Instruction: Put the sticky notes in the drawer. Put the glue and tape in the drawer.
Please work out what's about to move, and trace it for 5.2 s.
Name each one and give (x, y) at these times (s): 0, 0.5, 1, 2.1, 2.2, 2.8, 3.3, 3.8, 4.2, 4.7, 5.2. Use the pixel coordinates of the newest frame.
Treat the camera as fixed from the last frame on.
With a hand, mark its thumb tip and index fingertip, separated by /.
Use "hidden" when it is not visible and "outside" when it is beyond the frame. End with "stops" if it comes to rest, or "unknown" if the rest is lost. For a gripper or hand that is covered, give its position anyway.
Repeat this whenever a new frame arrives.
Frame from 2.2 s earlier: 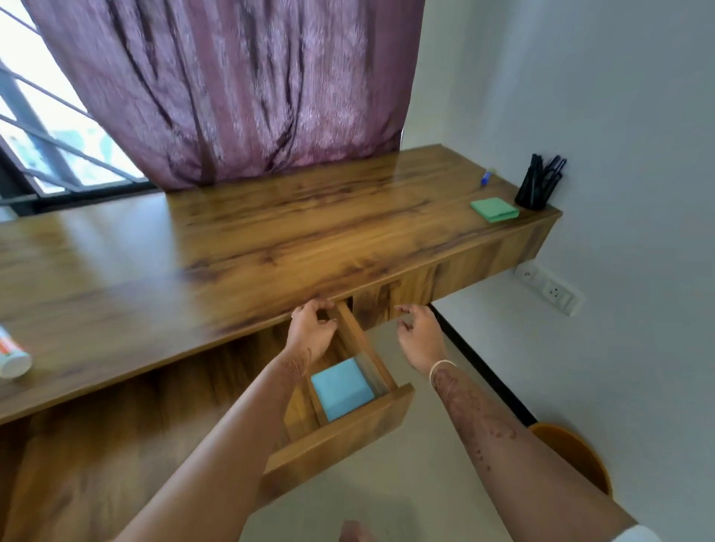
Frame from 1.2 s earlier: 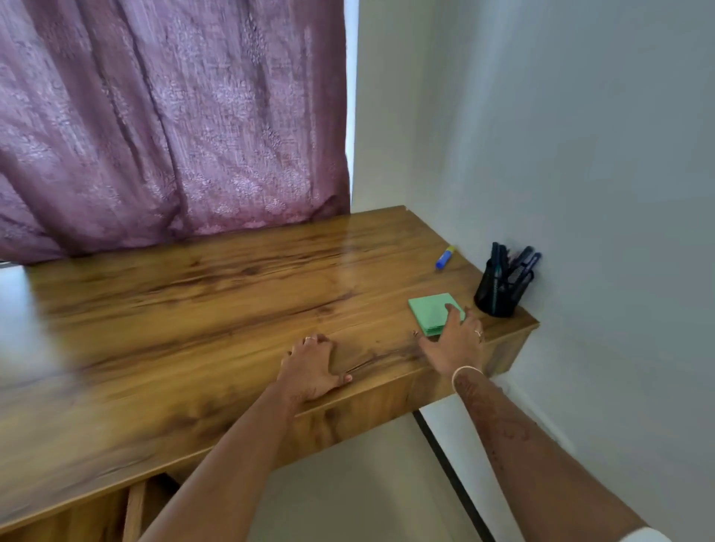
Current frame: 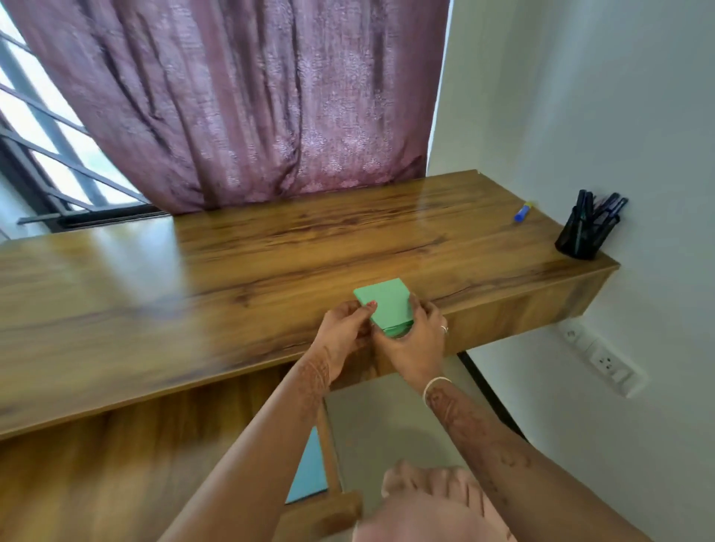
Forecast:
green sticky note pad: (387, 305) (267, 434) (295, 457) (295, 463) stops
white glue bottle with blue cap: outside outside outside outside outside outside outside outside (149, 335) (343, 272) (424, 242)
left hand: (376, 306)/(375, 308) (239, 462)/(247, 448) (259, 481)/(264, 468) (244, 481)/(236, 467) (221, 474)/(203, 458) outside outside (1, 373)/(9, 376) (146, 351)/(158, 352) (370, 274)/(360, 277) (450, 242)/(439, 246)
right hand: (371, 327)/(412, 296) (281, 456)/(288, 450) (335, 457)/(329, 455) (330, 450)/(332, 439) (317, 444)/(321, 426) (131, 394)/(134, 372) (102, 370)/(106, 353) (129, 369)/(122, 361) (240, 353)/(234, 344) (420, 281)/(413, 272) (499, 232)/(503, 219)

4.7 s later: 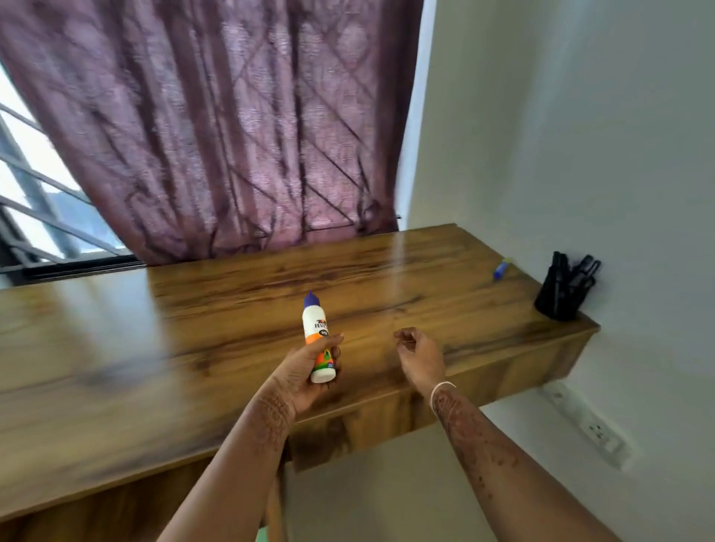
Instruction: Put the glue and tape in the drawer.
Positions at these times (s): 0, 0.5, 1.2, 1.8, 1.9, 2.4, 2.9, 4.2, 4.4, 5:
white glue bottle with blue cap: (318, 339) (411, 297) (412, 288) (375, 315) (356, 333) (190, 470) outside outside outside outside
blue and yellow glue stick: (502, 269) (502, 269) (490, 267) (428, 291) (409, 304) (261, 440) outside outside stops
left hand: (347, 342)/(336, 344) (431, 303)/(421, 306) (430, 297)/(421, 298) (391, 306)/(386, 319) (364, 314)/(370, 336) (204, 427)/(224, 443) outside outside outside outside
right hand: (401, 345)/(393, 336) (482, 290)/(486, 276) (499, 277)/(499, 273) (420, 296)/(432, 272) (400, 306)/(413, 286) (264, 414)/(269, 406) outside/(187, 540) outside/(199, 540) (213, 541)/(203, 531) outside

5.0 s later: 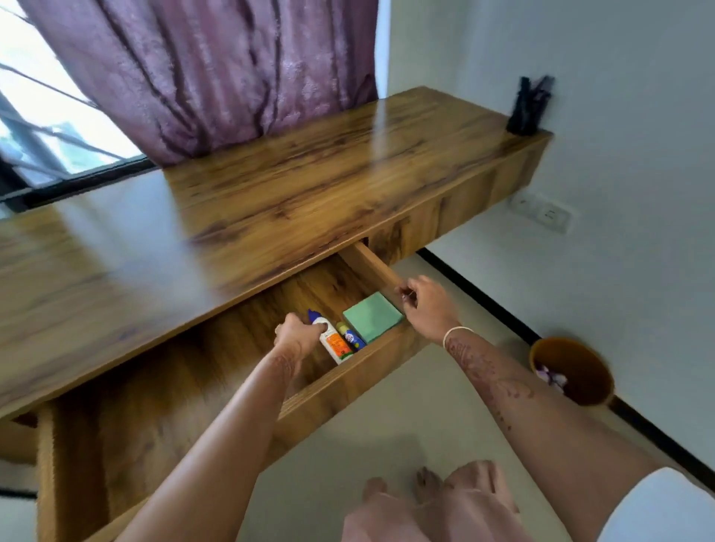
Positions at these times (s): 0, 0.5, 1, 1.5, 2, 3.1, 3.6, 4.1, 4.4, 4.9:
left hand: (325, 323)/(304, 322) (490, 372)/(490, 350) outside outside outside outside outside outside outside outside
right hand: (403, 297)/(398, 293) (594, 471)/(593, 454) outside outside outside outside outside outside outside outside

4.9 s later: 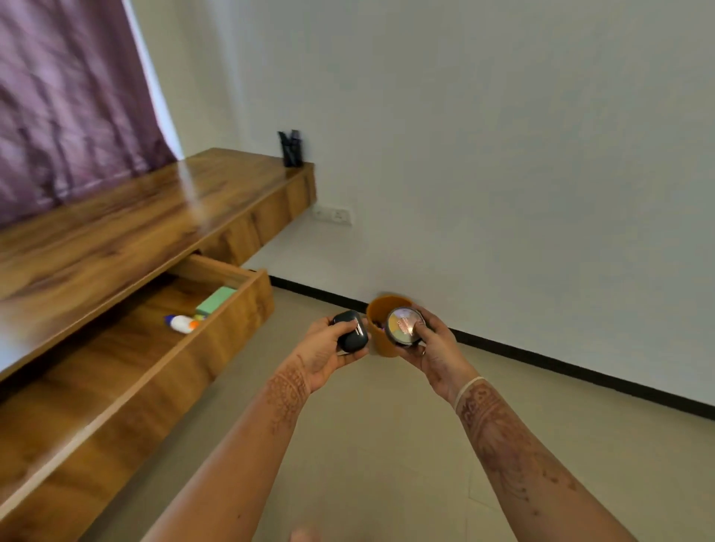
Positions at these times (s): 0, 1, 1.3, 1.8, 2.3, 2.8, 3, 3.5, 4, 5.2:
small black earbud case: (350, 332) (156, 296) (158, 297) (169, 302) (176, 303) (181, 304) (181, 304) (180, 300) (180, 300) hidden
round multicolour compact: (404, 326) (200, 270) (189, 279) (193, 290) (197, 289) (196, 289) (196, 288) (195, 283) (195, 283) hidden
wooden desk drawer: (112, 374) (112, 374) (112, 374) (112, 374) (112, 374) (112, 374) (112, 374) (112, 374) (117, 380) (80, 372)
left hand: (357, 325)/(352, 321) (154, 281)/(145, 287) (156, 286)/(148, 289) (167, 290)/(153, 298) (174, 292)/(164, 299) (176, 293)/(166, 303) (175, 295)/(169, 304) (168, 309)/(163, 321) (176, 338)/(171, 336) (83, 313)/(74, 295)
right hand: (412, 324)/(408, 309) (203, 264)/(203, 258) (186, 271)/(176, 271) (191, 282)/(175, 286) (193, 280)/(189, 284) (190, 279)/(184, 283) (193, 281)/(180, 281) (198, 293)/(198, 293) (205, 318)/(198, 312) (144, 286)/(112, 276)

